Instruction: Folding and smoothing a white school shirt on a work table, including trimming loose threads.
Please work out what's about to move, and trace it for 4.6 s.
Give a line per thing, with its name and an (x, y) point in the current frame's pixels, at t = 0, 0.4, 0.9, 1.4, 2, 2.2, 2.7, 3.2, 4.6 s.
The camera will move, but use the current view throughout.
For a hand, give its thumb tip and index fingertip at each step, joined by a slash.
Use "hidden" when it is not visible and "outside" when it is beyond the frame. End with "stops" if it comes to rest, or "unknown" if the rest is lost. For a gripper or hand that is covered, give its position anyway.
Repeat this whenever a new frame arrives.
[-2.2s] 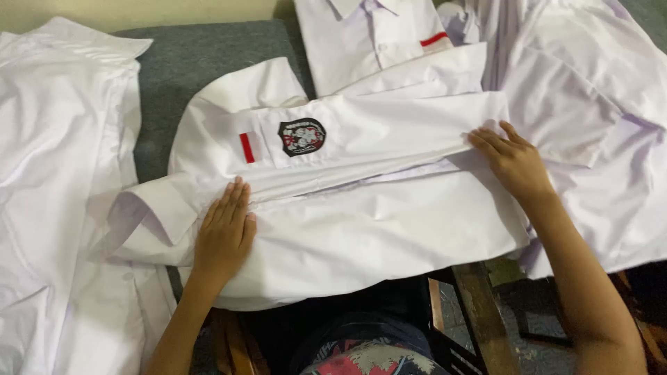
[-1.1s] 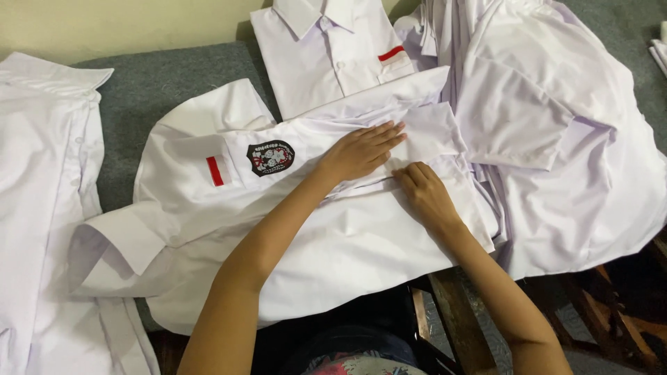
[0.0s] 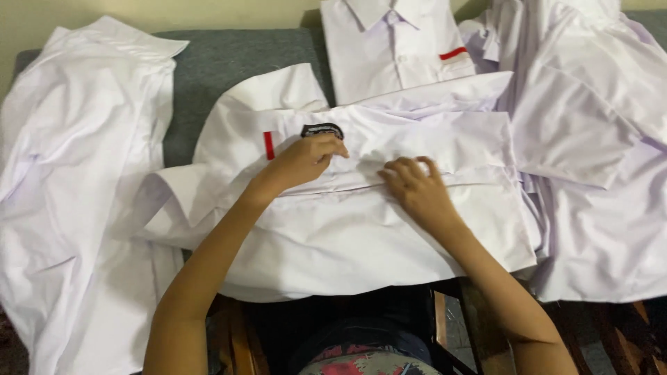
left hand: (329, 157)/(346, 157) (330, 172)/(335, 161) (328, 169)/(339, 162) (328, 170)/(341, 161) (272, 205)/(278, 181) (264, 208)/(267, 183) (263, 207)/(267, 182) (261, 206)/(265, 182) (265, 191)/(265, 189)
right hand: (388, 186)/(383, 176) (332, 191)/(330, 185) (333, 192)/(333, 190) (343, 197)/(342, 195) (506, 154)/(509, 148) (533, 144)/(530, 142) (492, 168)/(502, 171) (521, 149)/(529, 166) (275, 201)/(280, 197)

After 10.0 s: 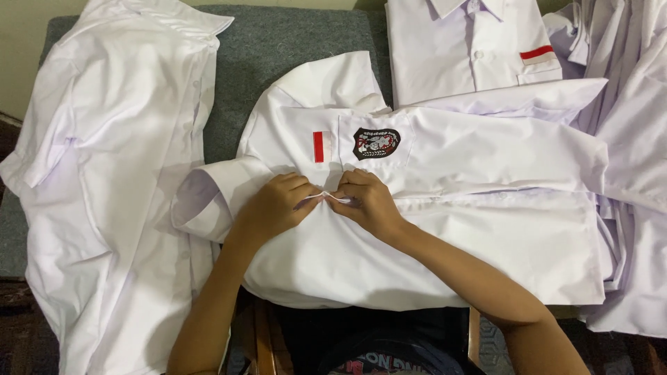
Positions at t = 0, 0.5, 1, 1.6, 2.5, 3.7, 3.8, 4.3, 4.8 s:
left hand: (321, 198)/(316, 195) (312, 197)/(306, 205) (321, 201)/(314, 199) (321, 199)/(316, 195) (321, 199)/(315, 204) (385, 199)/(378, 198) (381, 192)/(376, 194) (378, 190)/(373, 197) (383, 183)/(371, 197)
right hand: (323, 196)/(333, 199) (328, 196)/(336, 198) (326, 197)/(329, 195) (326, 194)/(327, 192) (380, 209)/(371, 201) (392, 213)/(394, 211) (393, 211)/(394, 210) stops

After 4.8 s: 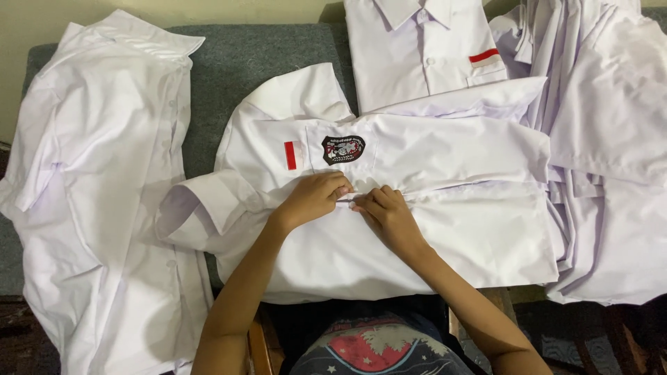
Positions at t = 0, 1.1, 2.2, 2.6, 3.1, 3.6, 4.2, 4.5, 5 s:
left hand: (348, 185)/(339, 197) (350, 195)/(350, 196) (347, 192)/(346, 195) (344, 196)/(343, 198) (350, 196)/(345, 191) (350, 197)/(353, 193) (361, 209)/(364, 203) (374, 203)/(385, 188) (374, 199)/(384, 183)
right hand: (356, 208)/(357, 206) (356, 202)/(358, 202) (357, 197)/(359, 193) (354, 195)/(359, 199) (352, 195)/(359, 199) (364, 199)/(363, 196) (524, 189)/(516, 174) (532, 175)/(528, 168) (526, 170)/(549, 173)

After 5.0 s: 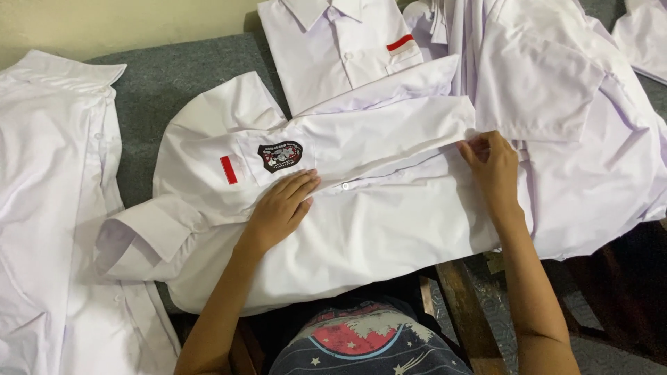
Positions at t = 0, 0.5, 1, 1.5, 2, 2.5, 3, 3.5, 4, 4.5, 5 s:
left hand: (312, 199)/(319, 180) (310, 198)/(319, 180) (310, 200)/(321, 179) (311, 199)/(332, 183) (333, 189)/(343, 179) (343, 176)/(340, 171) (336, 171)/(338, 173) (334, 169)/(337, 177) (339, 171)/(337, 177) stops
right hand: (455, 146)/(475, 145) (462, 152)/(474, 150) (459, 158)/(482, 143) (471, 142)/(464, 133) (401, 185)/(395, 177) (357, 187)/(353, 186) (349, 187)/(347, 182) stops

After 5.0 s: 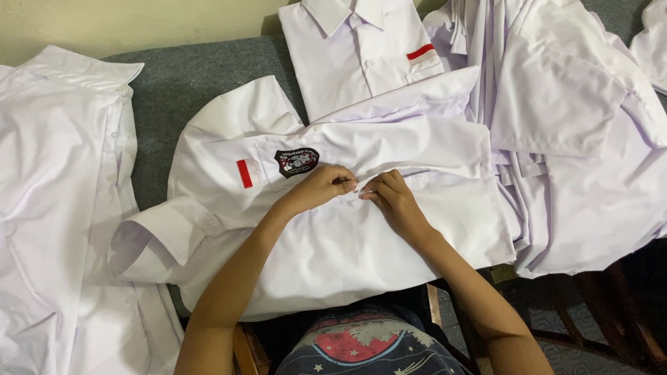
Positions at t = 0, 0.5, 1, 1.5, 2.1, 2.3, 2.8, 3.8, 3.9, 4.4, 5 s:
left hand: (356, 184)/(357, 189) (357, 185)/(358, 184) (359, 197)/(359, 187) (359, 192)/(359, 186) (356, 187)/(355, 189) (354, 192)/(353, 193) (355, 193)/(354, 193) (356, 192)/(354, 188) (356, 192)/(351, 192) (353, 192)/(353, 186) (357, 198)/(356, 195)

